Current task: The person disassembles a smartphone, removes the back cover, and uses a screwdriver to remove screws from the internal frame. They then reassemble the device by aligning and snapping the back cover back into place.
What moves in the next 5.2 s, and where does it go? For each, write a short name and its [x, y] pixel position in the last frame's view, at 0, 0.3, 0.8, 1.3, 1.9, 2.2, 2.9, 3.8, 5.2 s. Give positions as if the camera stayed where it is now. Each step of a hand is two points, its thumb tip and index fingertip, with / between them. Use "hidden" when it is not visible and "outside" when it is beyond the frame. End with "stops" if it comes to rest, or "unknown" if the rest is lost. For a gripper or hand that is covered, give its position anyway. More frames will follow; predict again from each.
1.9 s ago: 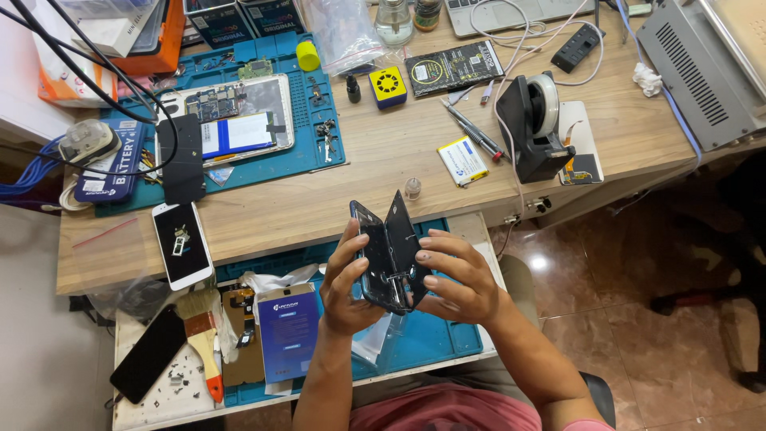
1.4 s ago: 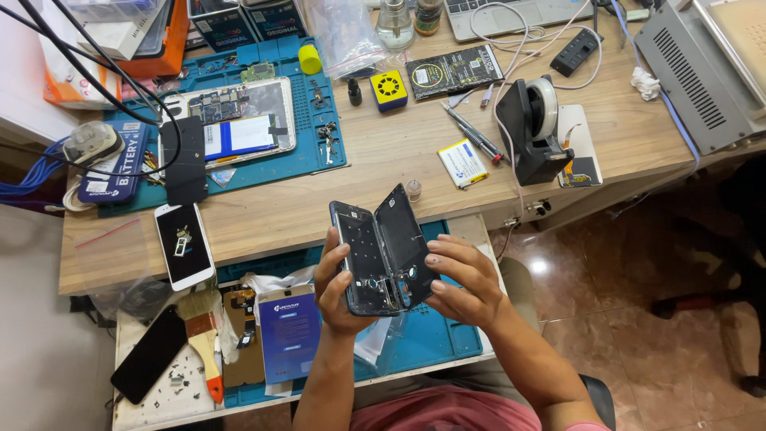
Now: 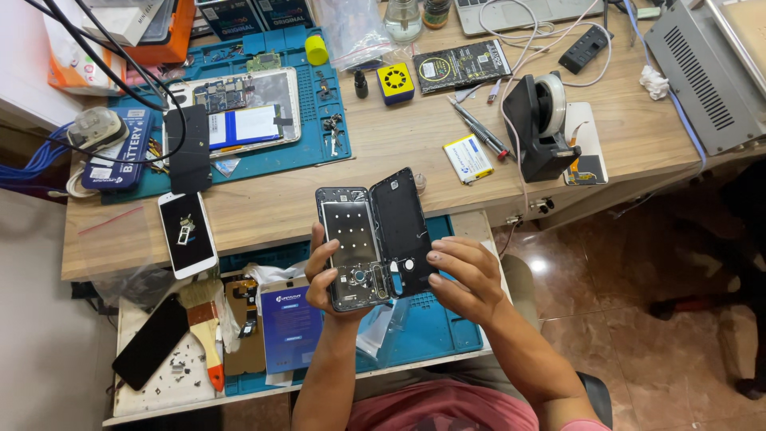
dark smartphone body: [351, 248] [345, 245] [328, 241] [308, 240] [272, 241] [251, 274] [324, 247] [379, 243] [387, 245]
dark phone back cover: [402, 232] [400, 236] [395, 234] [397, 232] [411, 155] [352, 198] [303, 203] stops
small clear dropper bottle: [420, 182] [420, 182] [420, 182] [420, 182] [420, 182] [420, 182] [418, 187] [426, 127] [426, 127]
left hand: [377, 260]/[334, 272] [373, 252]/[330, 270] [363, 244]/[315, 264] [341, 240]/[293, 263] [253, 270]/[235, 233] [209, 297]/[225, 236] [287, 235]/[334, 205] [373, 235]/[393, 214] [386, 274]/[393, 226]
right hand: [430, 285]/[427, 284] [430, 281]/[423, 278] [433, 284]/[424, 276] [432, 285]/[427, 278] [438, 188]/[431, 191] [333, 241]/[329, 240] [410, 199]/[436, 152] [410, 192]/[419, 171] [402, 236]/[400, 212]

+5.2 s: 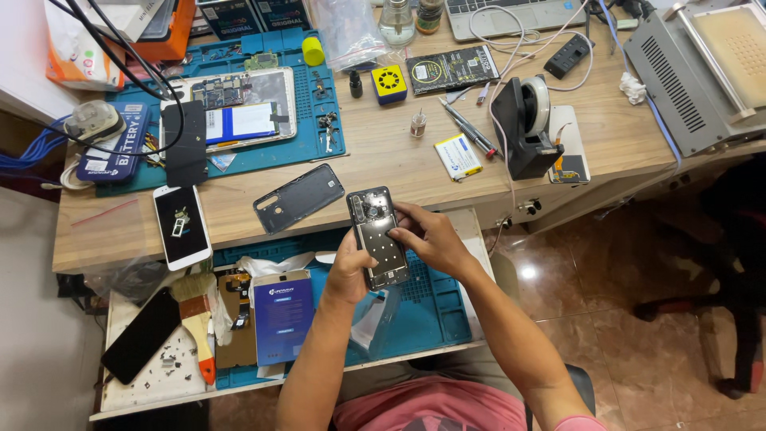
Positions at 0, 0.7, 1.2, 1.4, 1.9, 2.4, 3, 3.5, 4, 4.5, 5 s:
dark smartphone body: [378, 237] [347, 231] [346, 230] [345, 230] [353, 229] [363, 234] [364, 233] [369, 232] [373, 224] stops
red-capped precision screwdriver: [473, 134] [477, 118] [480, 108] [482, 103] [407, 232] [410, 211] [418, 213] [404, 238] [405, 239] [446, 185] [480, 141]
left hand: [377, 265]/[384, 220] [338, 230]/[347, 197] [322, 224]/[345, 196] [322, 224]/[343, 196] [338, 224]/[353, 197] [357, 225]/[367, 206] [354, 222]/[364, 203] [355, 225]/[353, 197] [372, 229]/[348, 196] [370, 234]/[351, 196] [377, 234]/[339, 193]
right hand: [393, 229]/[391, 206] [469, 134]/[472, 131] [474, 124]/[476, 121] [484, 115]/[485, 98] [395, 235]/[393, 221] [415, 221]/[409, 205] [422, 226]/[417, 214] [397, 251]/[393, 231] [399, 248]/[389, 233] [478, 157]/[473, 148] [392, 230]/[392, 201]

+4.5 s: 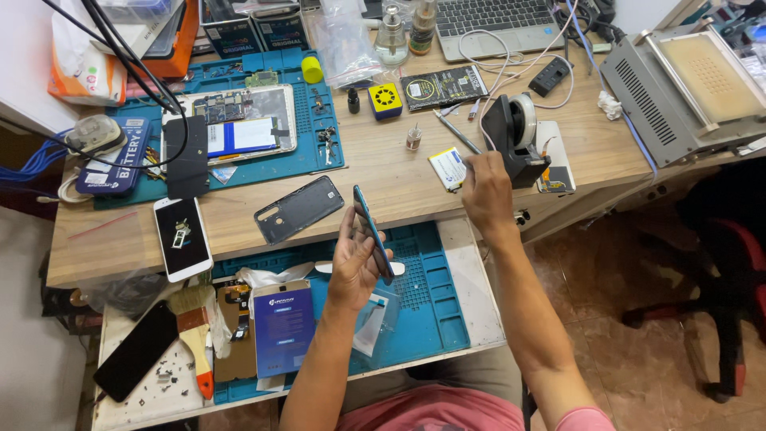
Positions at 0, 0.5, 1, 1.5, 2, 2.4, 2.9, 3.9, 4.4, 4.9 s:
dark smartphone body: [373, 233] [375, 232] [395, 225] [402, 226] [394, 242] [398, 240] [411, 230] [330, 171] [324, 174] [321, 173]
red-capped precision screwdriver: [442, 196] [473, 154] stops
left hand: [372, 242]/[352, 207] [378, 242]/[340, 204] [378, 255]/[371, 207] [383, 252]/[373, 207] [279, 185]/[304, 212] outside outside [285, 81]/[282, 73] [284, 95]/[282, 92] [279, 95]/[277, 92]
right hand: [472, 169]/[467, 161] [393, 238]/[392, 211] [404, 225]/[388, 216] [410, 231]/[389, 226] [403, 241]/[381, 231] [403, 239]/[383, 226] [417, 228]/[401, 212] [338, 175]/[311, 152] [334, 179]/[308, 156] [330, 176]/[307, 155]

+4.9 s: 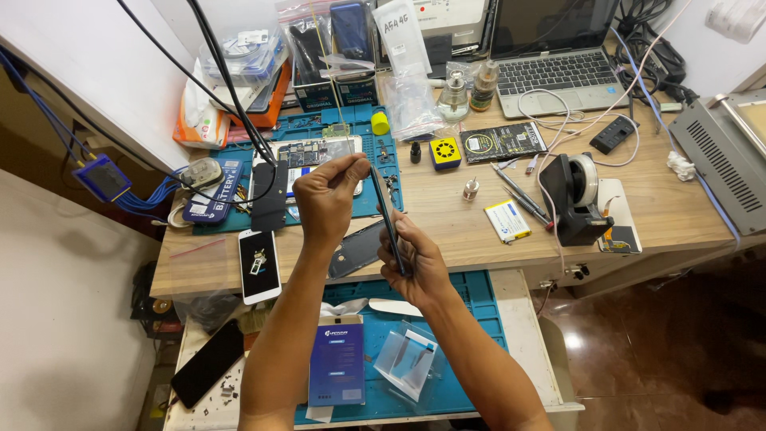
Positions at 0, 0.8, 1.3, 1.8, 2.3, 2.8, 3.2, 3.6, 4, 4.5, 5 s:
dark smartphone body: [390, 221] [384, 219] [384, 216] [393, 201] [438, 230] [456, 274] [455, 277] [450, 279] [457, 274] [460, 275] [465, 273]
thin stick with ejector pin: [341, 117] [340, 118] [341, 117] [343, 94] [281, 10] hidden hidden hidden hidden hidden hidden
left hand: [365, 159]/[363, 155] [359, 158]/[354, 153] [360, 154]/[355, 149] [367, 134]/[363, 132] [297, 42]/[282, 26] [429, 258]/[423, 250] [426, 261]/[416, 261] [415, 268]/[410, 263] [432, 260]/[430, 246] [430, 260]/[427, 254] [433, 260]/[426, 253]
right hand: [398, 225]/[378, 205] [393, 221]/[382, 207] [390, 217]/[386, 192] [397, 204]/[420, 169] [445, 234]/[458, 199] [463, 274]/[468, 237] [463, 279]/[464, 240] [458, 280]/[460, 240] [466, 274]/[468, 237] stops

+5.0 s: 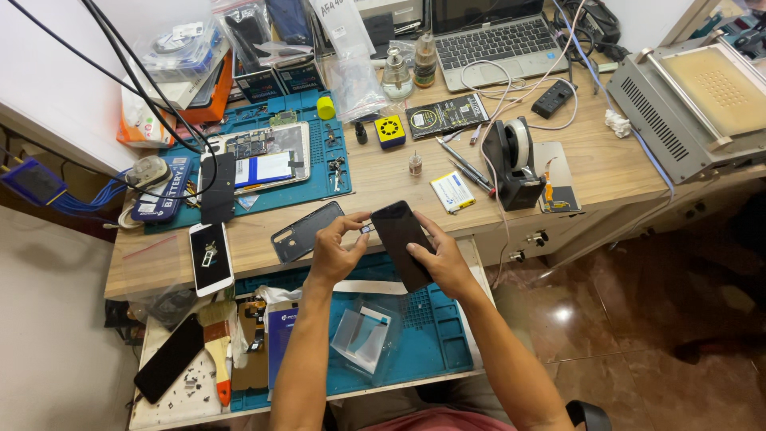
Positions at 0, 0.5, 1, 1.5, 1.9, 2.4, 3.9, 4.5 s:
dark smartphone body: [405, 245] [414, 237] [417, 234] [393, 252] [385, 281] [367, 240] [353, 252] [354, 251]
small SIM card tray: [366, 227] [359, 211] stops
left hand: [371, 235]/[364, 229] [357, 217]/[353, 212] [355, 212]/[350, 202] [398, 251]/[374, 208] [389, 277]/[404, 248] [366, 231]/[351, 216] [377, 249]/[333, 228] [377, 248]/[335, 224]
right hand: [408, 244]/[410, 209] [424, 236]/[428, 204] [425, 234]/[431, 203] [403, 244]/[406, 227] [403, 265]/[404, 224] [385, 261]/[391, 252] [388, 277]/[380, 275] [389, 270]/[385, 276]

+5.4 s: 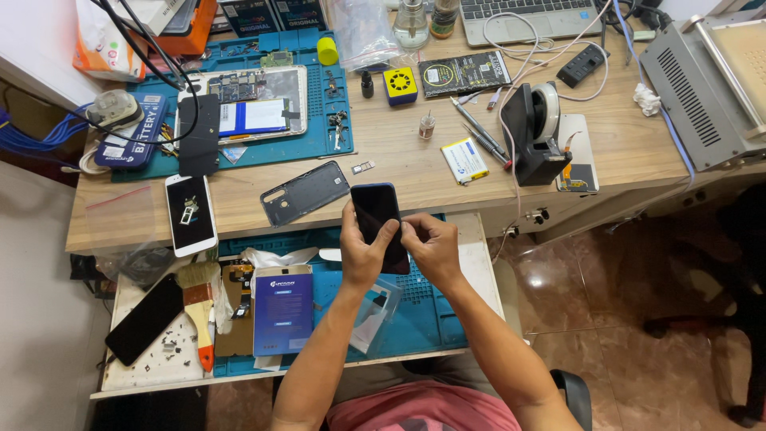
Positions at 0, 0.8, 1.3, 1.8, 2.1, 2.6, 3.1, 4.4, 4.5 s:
dark smartphone body: [381, 227] [394, 237] [394, 237] [394, 235] [396, 234] [403, 240] [417, 248] [359, 221] [371, 215]
left hand: [397, 222]/[370, 192] [414, 234]/[387, 197] [423, 244]/[385, 198] [416, 252]/[382, 202] [407, 257]/[385, 206] [409, 262]/[396, 213] [415, 272]/[412, 222] [332, 211]/[353, 174] [348, 206]/[369, 183]
right hand: [404, 226]/[398, 229] [423, 208]/[416, 207] [423, 205]/[413, 193] [425, 212]/[417, 206] [429, 219]/[422, 217] [423, 226]/[419, 227] [422, 225]/[415, 219] [401, 254]/[390, 219] [413, 233]/[403, 205]

